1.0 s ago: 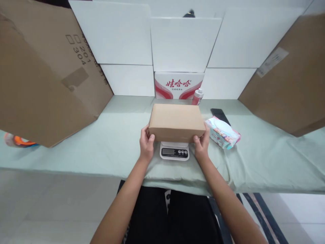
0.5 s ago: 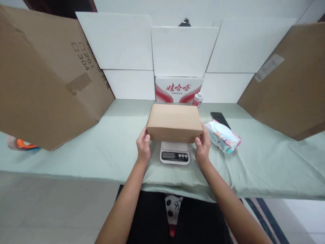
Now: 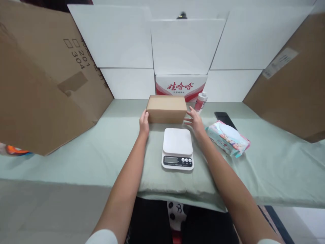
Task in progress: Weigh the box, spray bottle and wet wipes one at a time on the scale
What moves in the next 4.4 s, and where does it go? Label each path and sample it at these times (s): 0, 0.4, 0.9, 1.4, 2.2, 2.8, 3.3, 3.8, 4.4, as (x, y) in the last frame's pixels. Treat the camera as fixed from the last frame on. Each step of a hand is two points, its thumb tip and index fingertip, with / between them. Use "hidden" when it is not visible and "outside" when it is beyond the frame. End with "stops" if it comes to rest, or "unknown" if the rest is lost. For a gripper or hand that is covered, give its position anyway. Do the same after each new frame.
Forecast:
white and pink spray bottle: (200, 104) (200, 104) (200, 104) (194, 110) (183, 123) (182, 124) (198, 112) (196, 104) (197, 105)
left hand: (147, 111)/(149, 108) (157, 118)/(159, 117) (164, 121)/(166, 121) (163, 120)/(164, 124) stops
right hand: (188, 112)/(187, 107) (188, 114)/(182, 116) unknown

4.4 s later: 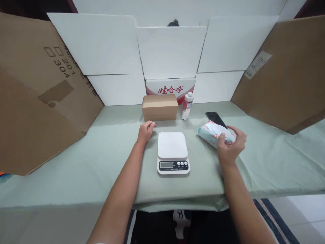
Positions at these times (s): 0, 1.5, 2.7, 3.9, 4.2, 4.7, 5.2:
blue and pink wet wipes pack: (217, 135) (200, 132) (171, 137) stops
left hand: (154, 122)/(156, 127) (184, 123)/(189, 119) (152, 136)/(155, 125) stops
right hand: (222, 134)/(228, 127) (202, 143)/(211, 126) (177, 148)/(179, 126) stops

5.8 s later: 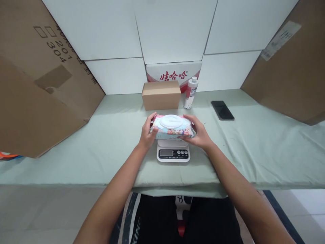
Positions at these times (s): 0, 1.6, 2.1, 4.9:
white and pink spray bottle: (190, 94) (191, 91) (174, 116) (193, 99)
blue and pink wet wipes pack: (172, 127) (227, 129) stops
left hand: (156, 128)/(157, 114) (228, 223)/(221, 216) (229, 242)/(219, 231) (138, 107)/(141, 102)
right hand: (179, 138)/(182, 117) (185, 98)/(192, 95) (169, 128)/(173, 125) unknown

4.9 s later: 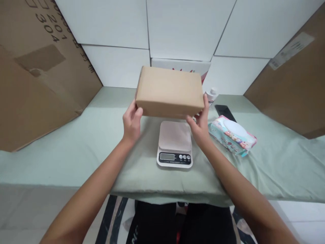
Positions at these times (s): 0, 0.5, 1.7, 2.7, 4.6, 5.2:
small brown cardboard box: (170, 93) (181, 121) (167, 98) (166, 94) stops
white and pink spray bottle: (208, 100) (208, 100) (208, 100) (205, 100) (206, 106) (205, 106)
left hand: (143, 104)/(146, 99) (150, 138)/(148, 125) (156, 112)/(155, 104) (159, 112)/(162, 112) stops

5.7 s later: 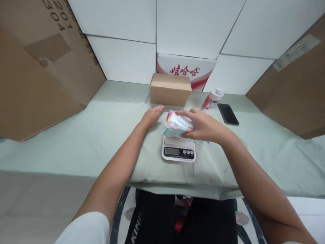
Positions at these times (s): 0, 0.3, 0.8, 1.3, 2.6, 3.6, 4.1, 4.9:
white and pink spray bottle: (210, 101) (210, 101) (210, 101) (210, 101) (209, 103) (188, 114) (212, 100) (207, 97)
blue and pink wet wipes pack: (184, 126) (182, 126) (189, 128) hidden (233, 134) stops
left hand: (162, 107)/(165, 108) (162, 106)/(166, 107) (179, 113)/(189, 113) (300, 217)/(295, 202) (207, 210)/(205, 210) outside outside/(199, 243) outside
right hand: (183, 133)/(175, 113) (185, 138)/(185, 108) (190, 141)/(200, 119) unknown

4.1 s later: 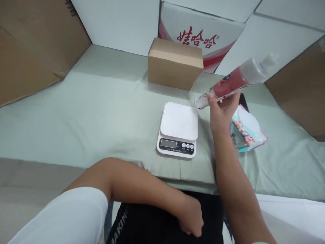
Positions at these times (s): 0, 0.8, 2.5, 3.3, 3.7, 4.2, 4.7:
small brown cardboard box: (175, 64) (175, 64) outside (192, 107) (191, 106) (193, 108) (191, 105)
left hand: (188, 232)/(186, 225) (189, 227)/(188, 226) outside (153, 123)/(152, 103) (151, 121)/(151, 103) stops
right hand: (207, 96)/(220, 82) (228, 90)/(262, 65) (206, 35)/outside (202, 128)/(214, 115) (198, 127)/(216, 112) (201, 129)/(220, 111) (201, 130)/(214, 119)

